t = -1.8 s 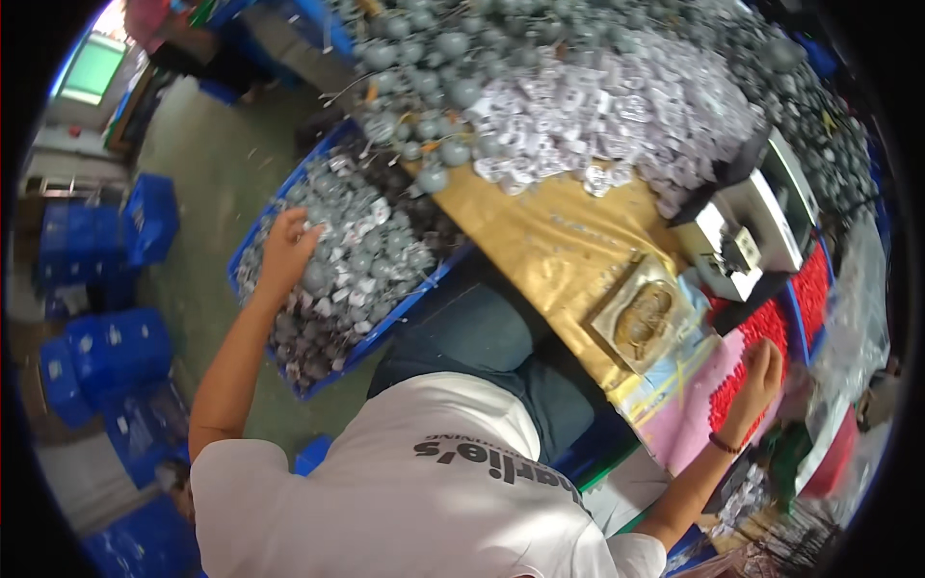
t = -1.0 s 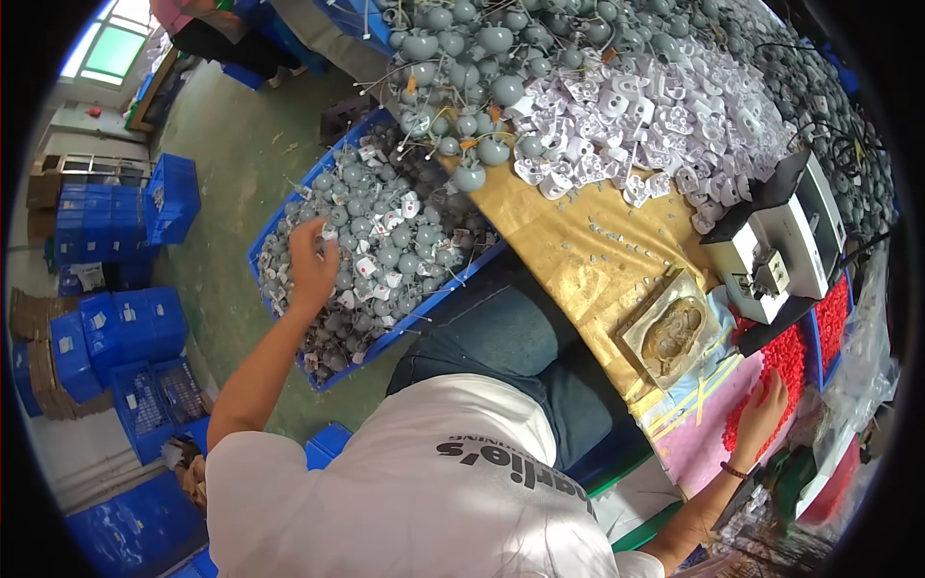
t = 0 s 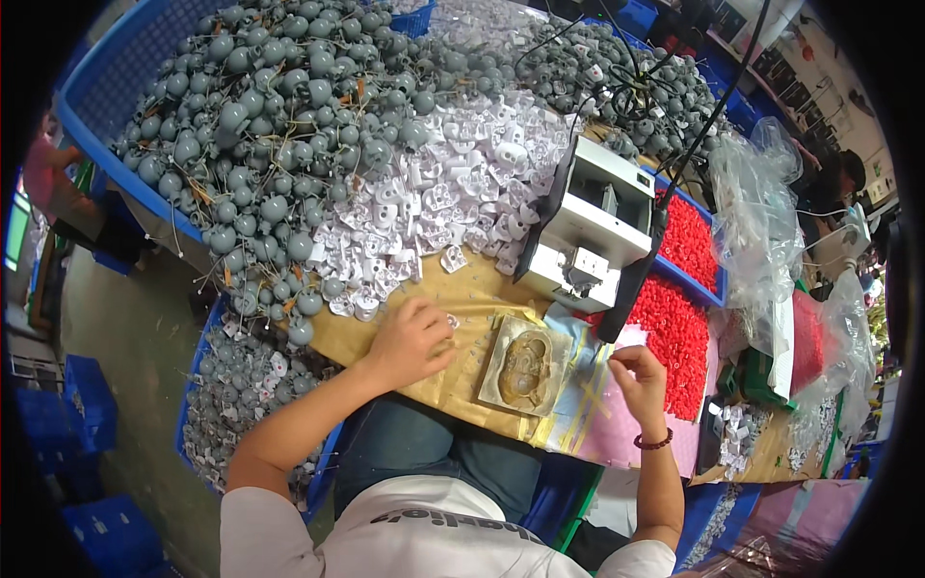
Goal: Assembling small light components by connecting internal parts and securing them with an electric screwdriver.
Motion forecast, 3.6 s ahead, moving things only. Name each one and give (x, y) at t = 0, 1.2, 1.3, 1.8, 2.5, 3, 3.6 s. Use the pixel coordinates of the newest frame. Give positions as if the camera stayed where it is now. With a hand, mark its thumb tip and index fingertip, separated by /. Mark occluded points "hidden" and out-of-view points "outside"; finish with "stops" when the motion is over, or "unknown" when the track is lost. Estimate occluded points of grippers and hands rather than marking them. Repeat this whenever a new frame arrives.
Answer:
white plastic housing: (449, 322) (523, 357) stops
grey balls on a wire: hidden (374, 154) (390, 171) (528, 433) (493, 399) (535, 384) (585, 365)
small red plastic insert: (613, 357) (538, 363) (530, 363) hidden hidden hidden hidden
left hand: (446, 343)/(446, 335) (373, 175)/(379, 172) (397, 176)/(399, 170) (549, 385)/(550, 394) (489, 412)/(504, 377) (495, 389)/(521, 359) (502, 386)/(526, 362)
right hand: (611, 365)/(616, 361) (526, 374)/(528, 364) (529, 375)/(535, 357) (560, 371)/(561, 351) (536, 384)/(530, 365) (538, 394)/(530, 372) (573, 367)/(581, 355)

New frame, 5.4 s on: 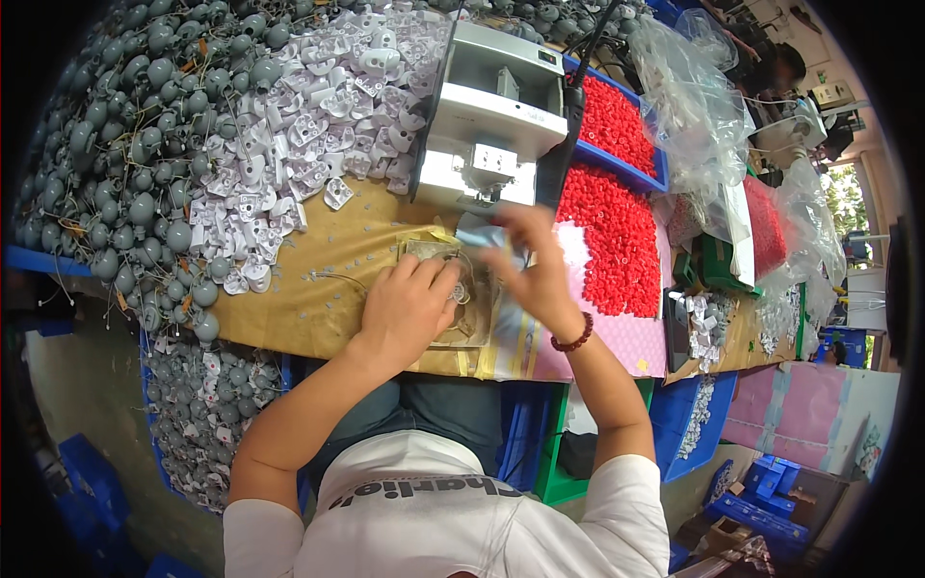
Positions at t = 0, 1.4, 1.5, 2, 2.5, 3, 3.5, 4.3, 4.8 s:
black electric screwdriver: (558, 159) (572, 187) (573, 196) (564, 259) (567, 260) (573, 179) (557, 181) stops
grey balls on a wire: (461, 279) (457, 275) (456, 278) (452, 286) (454, 283) (462, 284) (464, 277) (155, 371) hidden
left hand: (445, 302)/(454, 269) (446, 301)/(448, 272) (445, 300)/(448, 271) (444, 297)/(448, 273) (446, 298)/(447, 272) (446, 306)/(451, 278) (451, 307)/(449, 277) (158, 373)/(153, 372) (277, 311)/(277, 291)
right hand: (492, 247)/(507, 207) (475, 224)/(484, 200) (473, 235)/(481, 225) (457, 276)/(464, 253) (464, 269)/(476, 241) (541, 235)/(559, 209) (488, 233)/(479, 235) (598, 243)/(592, 240) (609, 252)/(608, 245)

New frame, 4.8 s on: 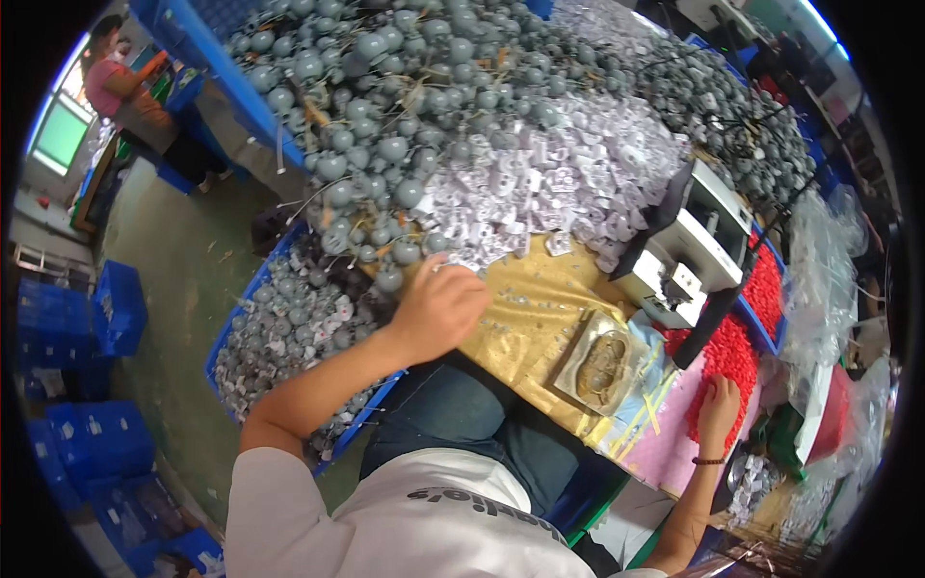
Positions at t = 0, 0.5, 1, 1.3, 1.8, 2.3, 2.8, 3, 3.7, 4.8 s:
white plastic housing: hidden (511, 238) (575, 318) (610, 366) stops
grey balls on a wire: hidden hidden hidden hidden hidden (313, 190) (316, 198) (332, 201) (568, 388) (650, 395)
small red plastic insert: hidden hidden hidden (669, 381) (643, 372) (613, 362) (611, 362) (611, 362) (605, 361) hidden
left hand: (466, 305)/(479, 291) (509, 283)/(527, 269) (578, 362)/(602, 356) (592, 377)/(605, 368) (412, 295)/(394, 275) (297, 206)/(304, 202) (295, 208)/(295, 204) (317, 228)/(321, 221) (572, 403)/(586, 376) (578, 373)/(601, 359)
right hand: (714, 389)/(716, 382) (712, 390)/(715, 386) (677, 387)/(681, 383) (659, 389)/(664, 387) (603, 373)/(609, 366) (622, 370)/(631, 352) (640, 373)/(642, 362) (642, 374)/(647, 360) (607, 388)/(608, 367) (636, 391)/(648, 382)

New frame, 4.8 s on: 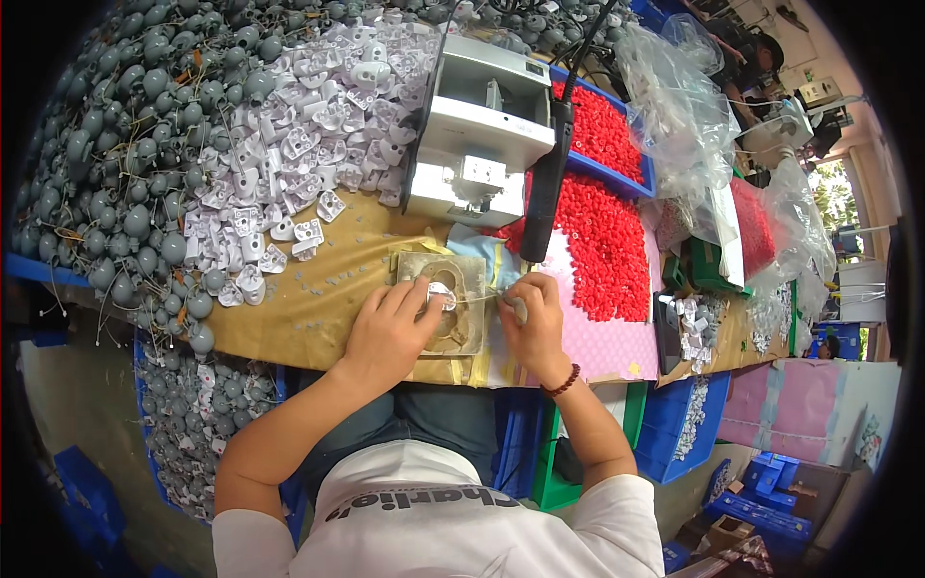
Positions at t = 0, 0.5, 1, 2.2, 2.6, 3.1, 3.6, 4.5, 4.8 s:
black electric screwdriver: (548, 185) (548, 185) (548, 185) (539, 122) (555, 205) (548, 267) (562, 227) (540, 182) (540, 182)
grey balls on a wire: (513, 306) (468, 288) (456, 281) (447, 295) (448, 301) (443, 302) (441, 284) (449, 286) (448, 279)
left hand: (419, 325)/(434, 299) (418, 325)/(433, 302) (434, 309)/(437, 285) (436, 306)/(439, 282) (436, 307)/(440, 279) (434, 307)/(435, 290) (433, 305)/(433, 277) (437, 310)/(440, 282) (438, 306)/(441, 278)
right hand: (500, 307)/(505, 294) (469, 305)/(464, 272) (448, 296)/(449, 259) (468, 159)/(506, 105) (456, 247)/(466, 233) (437, 286)/(453, 288) (476, 249)/(482, 251) (466, 243)/(466, 251) (471, 232)/(467, 245)

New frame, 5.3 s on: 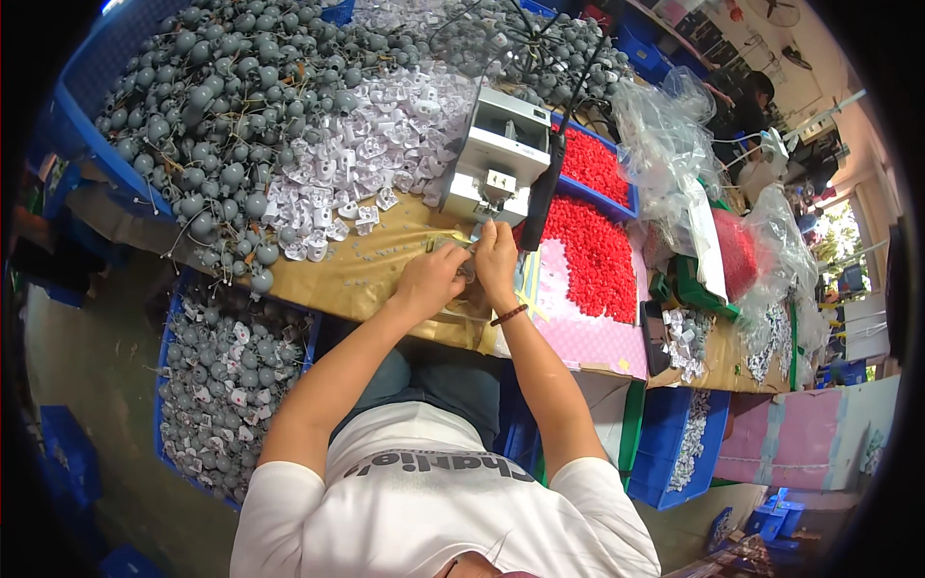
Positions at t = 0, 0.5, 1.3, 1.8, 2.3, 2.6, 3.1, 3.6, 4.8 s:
grey balls on a wire: (467, 266) (256, 363) (193, 344) (169, 319) hidden hidden hidden hidden hidden
white plastic housing: hidden hidden hidden hidden hidden (358, 225) (384, 279) (372, 272) (457, 282)
small red plastic insert: hidden hidden hidden hidden hidden hidden hidden (546, 252) (460, 283)
left hand: (459, 283)/(462, 261) (262, 371)/(253, 359) (196, 344)/(186, 339) (172, 320)/(164, 306) (356, 262)/(365, 239) (357, 244)/(367, 225) (385, 282)/(385, 264) (373, 284)/(378, 264) (352, 117)/(357, 100)
right hand: (485, 223)/(480, 232) (574, 125)/(579, 117) (545, 109)/(552, 101) (530, 107)/(534, 93) (534, 100)/(538, 90) (551, 105)/(549, 98) (547, 260)/(547, 252) (547, 257)/(548, 249) (463, 294)/(467, 280)

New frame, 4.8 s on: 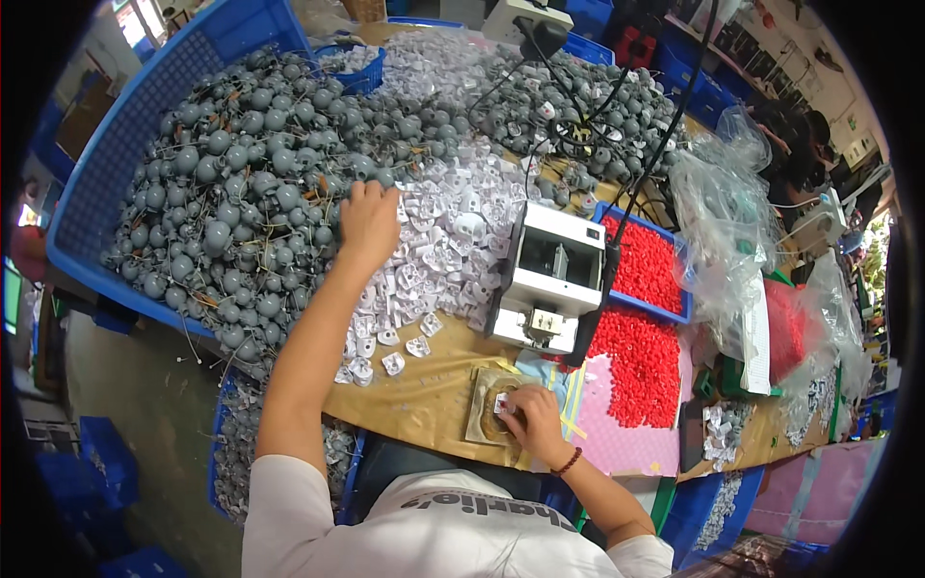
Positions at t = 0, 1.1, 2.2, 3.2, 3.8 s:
grey balls on a wire: (379, 181) (461, 401) hidden (545, 390) (512, 392)
left hand: (391, 224)/(394, 203) (472, 415)/(481, 399) (474, 427)/(488, 407) (486, 428)/(500, 405) (489, 423)/(495, 409)
right hand: (507, 413)/(511, 403) (514, 407)/(503, 384) (516, 428)/(504, 407) (541, 403)/(542, 384) (507, 402)/(523, 388)

